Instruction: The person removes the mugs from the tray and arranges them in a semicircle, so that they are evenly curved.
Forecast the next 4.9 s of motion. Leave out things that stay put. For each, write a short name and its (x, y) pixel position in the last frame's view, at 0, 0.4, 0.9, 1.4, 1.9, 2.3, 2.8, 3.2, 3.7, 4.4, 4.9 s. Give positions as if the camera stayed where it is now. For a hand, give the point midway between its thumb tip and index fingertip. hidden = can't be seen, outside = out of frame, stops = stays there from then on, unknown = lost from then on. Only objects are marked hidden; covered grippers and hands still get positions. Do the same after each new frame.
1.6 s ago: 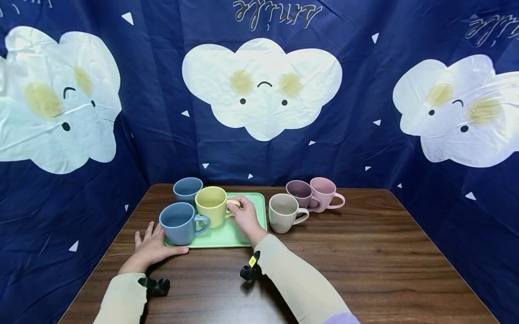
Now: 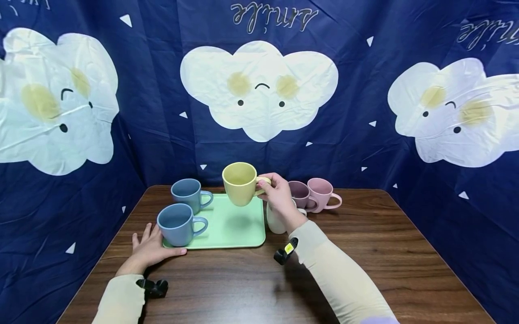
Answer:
yellow mug: (240, 183) (259, 175) (283, 168) (305, 162) (329, 161) (342, 166) (351, 175) (351, 180) (348, 188) (344, 196) (344, 197)
right hand: (251, 180) (271, 173) (295, 166) (319, 162) (344, 162) (358, 167) (367, 177) (365, 184) (361, 192) (356, 200) (355, 202)

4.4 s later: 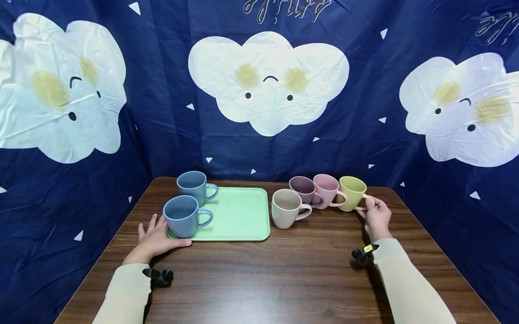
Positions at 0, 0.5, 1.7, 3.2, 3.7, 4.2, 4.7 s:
right hand: (363, 198) (362, 200) (367, 194) (241, 176) (211, 200) (194, 211) (191, 213)

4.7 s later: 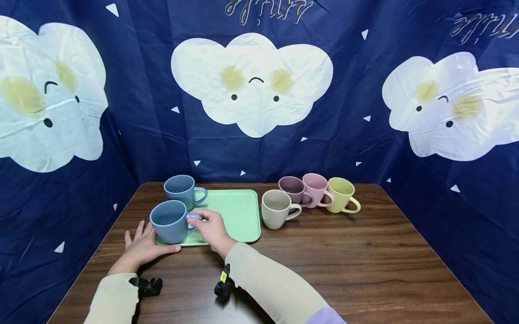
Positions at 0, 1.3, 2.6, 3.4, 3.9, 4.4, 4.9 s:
blue mug: (170, 221) (193, 214) (256, 187) (300, 179) (324, 178) (346, 177) (365, 179)
right hand: (179, 218) (203, 211) (267, 186) (312, 178) (337, 179) (360, 180) (379, 183)

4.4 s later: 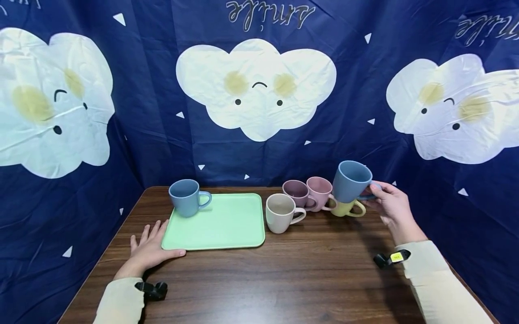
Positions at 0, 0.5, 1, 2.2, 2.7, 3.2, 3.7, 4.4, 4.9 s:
blue mug: (351, 181) (370, 182) (381, 188) (376, 203) (374, 206) stops
right hand: (365, 184) (385, 186) (396, 191) (386, 207) (384, 211) (382, 213) (382, 211) (370, 175) (324, 160)

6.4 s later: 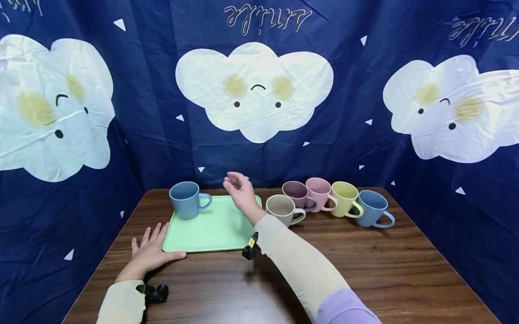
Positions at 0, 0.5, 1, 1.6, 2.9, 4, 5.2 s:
blue mug: (185, 200) (185, 200) (185, 200) (187, 200) (207, 210) (213, 213) (247, 229)
right hand: (218, 179) (206, 191) (198, 196) (196, 200) (218, 206) (220, 208) (257, 223)

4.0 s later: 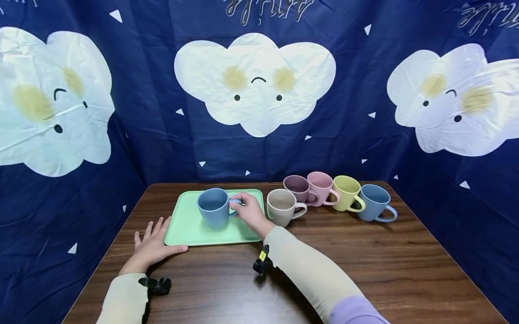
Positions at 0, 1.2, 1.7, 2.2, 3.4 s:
blue mug: (214, 208) (247, 224) (271, 227) (288, 228) hidden
right hand: (221, 203) (258, 218) (282, 223) (300, 226) unknown

